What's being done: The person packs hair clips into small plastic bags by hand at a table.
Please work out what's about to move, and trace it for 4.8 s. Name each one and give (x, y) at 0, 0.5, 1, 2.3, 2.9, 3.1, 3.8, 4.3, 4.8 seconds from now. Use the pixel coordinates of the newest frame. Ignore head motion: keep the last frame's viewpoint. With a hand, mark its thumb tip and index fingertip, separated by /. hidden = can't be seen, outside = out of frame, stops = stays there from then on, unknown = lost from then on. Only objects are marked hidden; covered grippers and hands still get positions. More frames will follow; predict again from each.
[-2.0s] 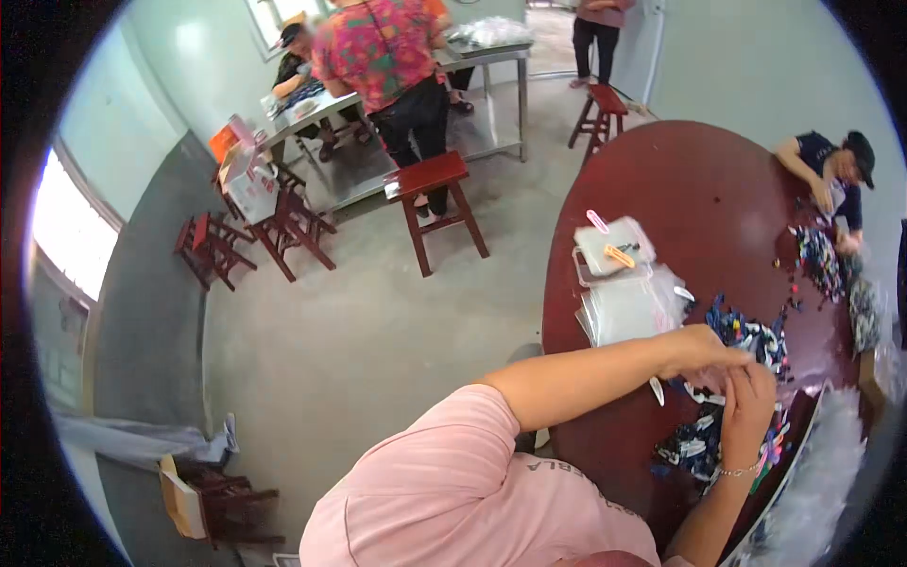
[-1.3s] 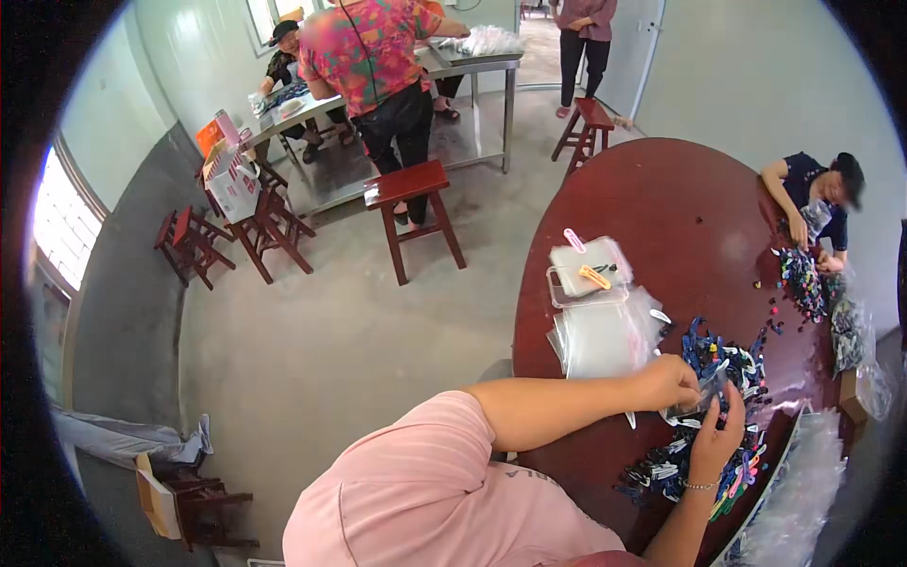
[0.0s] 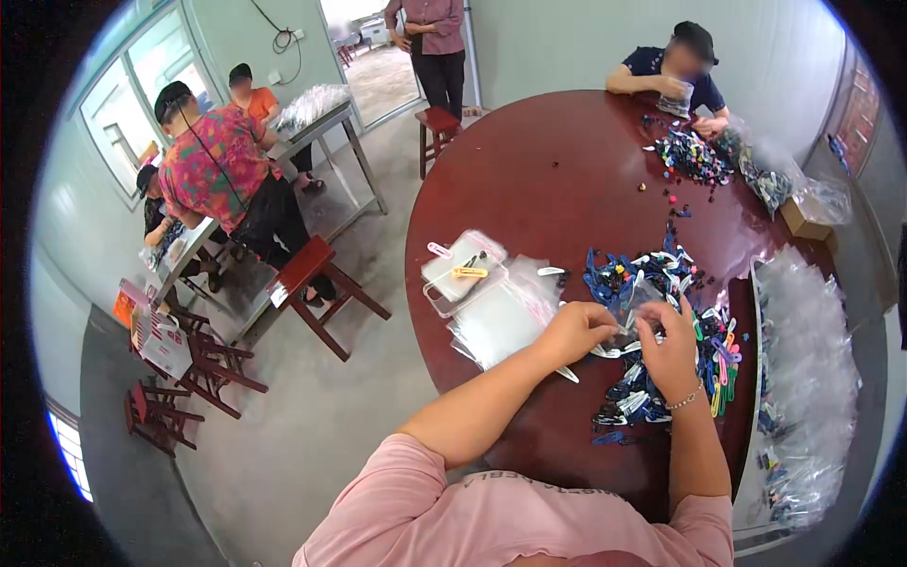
small clear plastic bag: (633, 312) (640, 325) (636, 332) (622, 339) (600, 274) (590, 265) (604, 277) (606, 281) (618, 318)
left hand: (611, 335)/(613, 330) (618, 343)/(628, 326) (614, 349)/(625, 318) (615, 350)/(623, 328) (610, 310)/(606, 290) (602, 299)/(595, 282) (609, 311)/(604, 293) (611, 314)/(608, 298) (622, 346)/(624, 327)
right hand: (642, 323)/(645, 313) (625, 341)/(625, 332) (612, 351)/(609, 342) (627, 352)/(625, 331) (647, 335)/(645, 324) (636, 326)/(635, 307) (628, 328)/(625, 310) (645, 303)/(644, 299) (629, 316)/(630, 297)

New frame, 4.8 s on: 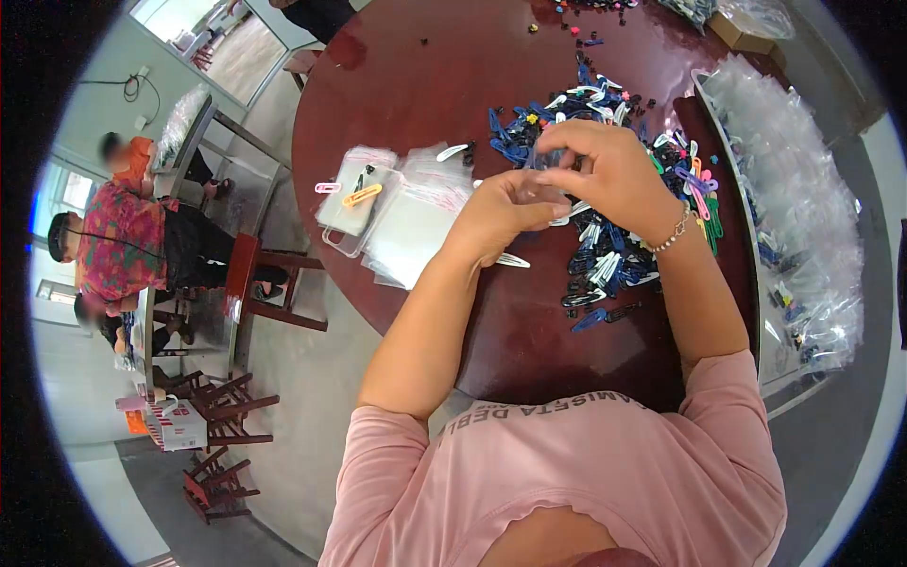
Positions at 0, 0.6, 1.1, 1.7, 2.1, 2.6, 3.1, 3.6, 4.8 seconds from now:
small clear plastic bag: (546, 177) (543, 160) (392, 124) (413, 124) (443, 125) (526, 147) (480, 126) (485, 128) (495, 130)
tiny black claw clip: (469, 150) (469, 150) (458, 147) (486, 139) (512, 134) (556, 126) hidden hidden hidden
left hand: (561, 210)/(558, 186) (557, 198)/(552, 180) (435, 131)/(425, 127) (450, 135)/(441, 127) (473, 141)/(466, 133) (545, 188)/(540, 169) (513, 160)/(509, 150) stops
right hand: (554, 171)/(545, 147) (563, 136)/(559, 121) (484, 160)/(469, 148) (474, 165)/(466, 149) (510, 162)/(509, 153) (565, 144)/(562, 125) (568, 155)/(568, 143) (564, 194)/(559, 179) (564, 189)/(560, 179)

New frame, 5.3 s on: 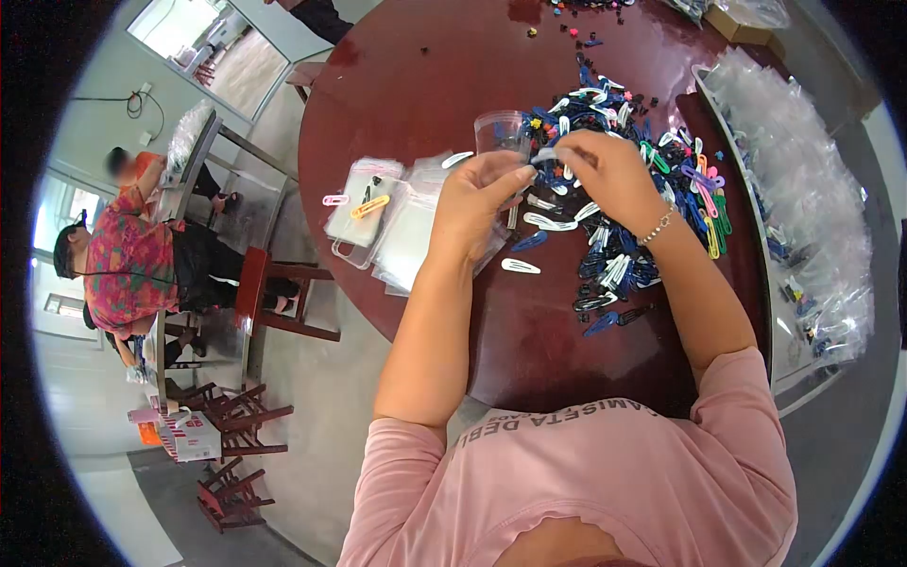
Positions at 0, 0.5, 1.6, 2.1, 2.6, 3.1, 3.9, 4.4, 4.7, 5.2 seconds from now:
small clear plastic bag: (502, 137) (531, 159) (740, 115) (815, 264) hidden hidden hidden hidden hidden hidden
left hand: (524, 171)/(518, 159) (555, 197)/(550, 179) (550, 184)/(552, 175) (560, 189)/(562, 181) (554, 189)/(557, 182) (556, 193)/(550, 182) (572, 149)/(530, 120) (621, 182)/(583, 155) (657, 246)/(619, 191) (640, 252)/(624, 205)
right hand: (563, 155)/(560, 150) (557, 159)/(550, 137) (752, 119)/(748, 110) (827, 263)/(826, 261) (812, 253)/(822, 232) (639, 274)/(678, 214) (610, 178)/(608, 157) (627, 168)/(624, 138) (629, 170)/(617, 154) (623, 175)/(619, 178)

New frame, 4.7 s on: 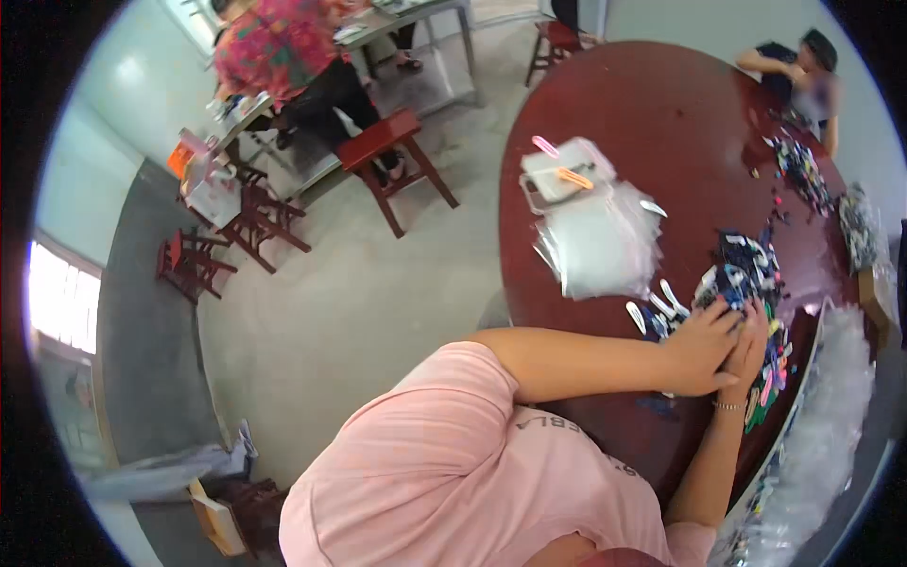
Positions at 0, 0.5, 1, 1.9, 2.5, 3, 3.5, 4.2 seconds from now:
left hand: (729, 383)/(737, 329) (717, 378)/(736, 340) (715, 367)/(733, 341) (659, 418)/(732, 350) (710, 352)/(746, 312) (684, 325)/(713, 286) (639, 309)/(660, 280) (628, 304)/(642, 274)
right hand: (749, 323)/(748, 306) (746, 322)/(741, 322) (746, 322)/(743, 328) (782, 331)/(762, 316) (767, 329)/(753, 330) (731, 327)/(737, 322) (648, 359)/(661, 328) (725, 322)/(744, 306)

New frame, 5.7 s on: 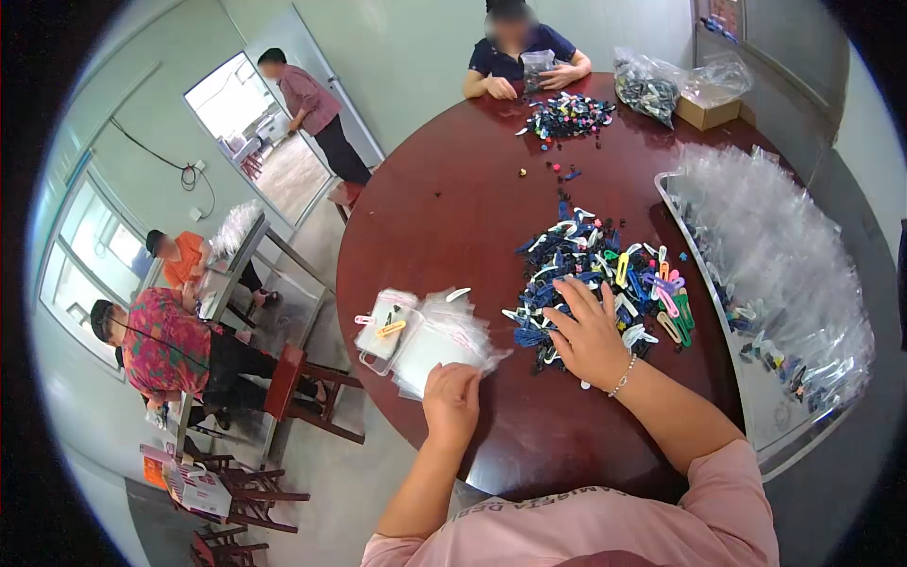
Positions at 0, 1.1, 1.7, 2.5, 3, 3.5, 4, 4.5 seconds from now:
small clear plastic bag: (456, 354) (546, 307) (551, 314) (543, 301) (548, 318) (550, 329) stops
left hand: (474, 376)/(474, 372) (535, 320)/(534, 318) (537, 324)/(534, 317) (530, 319)/(532, 320) (542, 330)/(542, 322) (535, 341)/(544, 317) (531, 348)/(544, 318) (526, 343)/(532, 308)
right hand: (558, 336)/(551, 313) (564, 322)/(558, 293) (569, 310)/(568, 309) (574, 306)/(574, 283) (554, 325)/(555, 316) (544, 345)/(537, 331) (538, 351)/(527, 333) (535, 348)/(530, 331)

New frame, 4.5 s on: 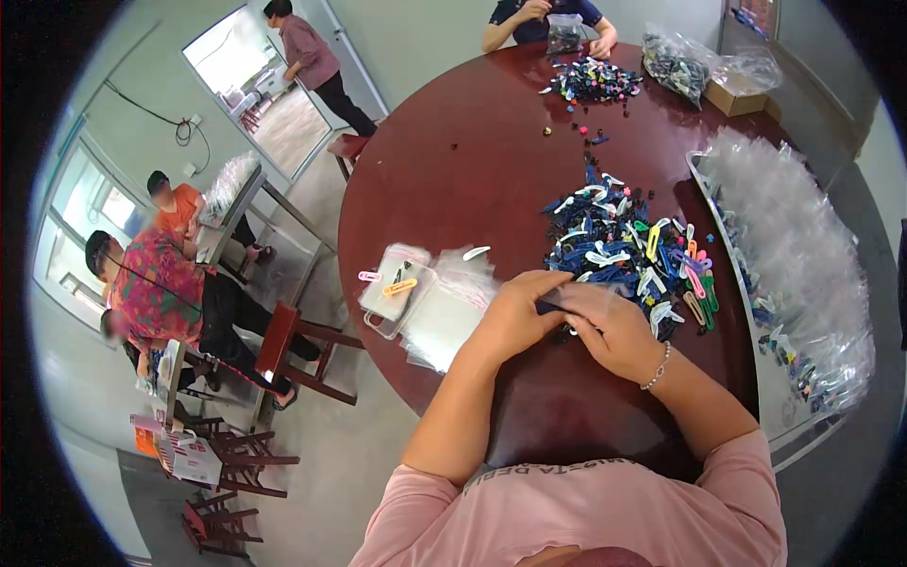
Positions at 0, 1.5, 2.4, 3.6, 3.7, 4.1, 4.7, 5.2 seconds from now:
small clear plastic bag: (587, 301) (536, 255) (553, 270) (559, 269) (563, 271) (565, 268) (546, 258) (539, 253)
small black hair clip: hidden hidden (612, 302) (596, 298) (593, 286) hidden hidden hidden
left hand: (557, 312)/(566, 275) (551, 286)/(544, 268) (564, 298)/(553, 276) (566, 305)/(558, 281) (568, 306)/(561, 283) (570, 307)/(567, 285) (558, 290)/(554, 272) (551, 283)/(547, 272)
right hand: (572, 319)/(567, 300) (619, 312)/(613, 293) (610, 317)/(611, 300) (597, 309)/(595, 294) (597, 302)/(592, 282) (593, 289)/(592, 271) (569, 336)/(565, 324) (552, 321)/(547, 314)

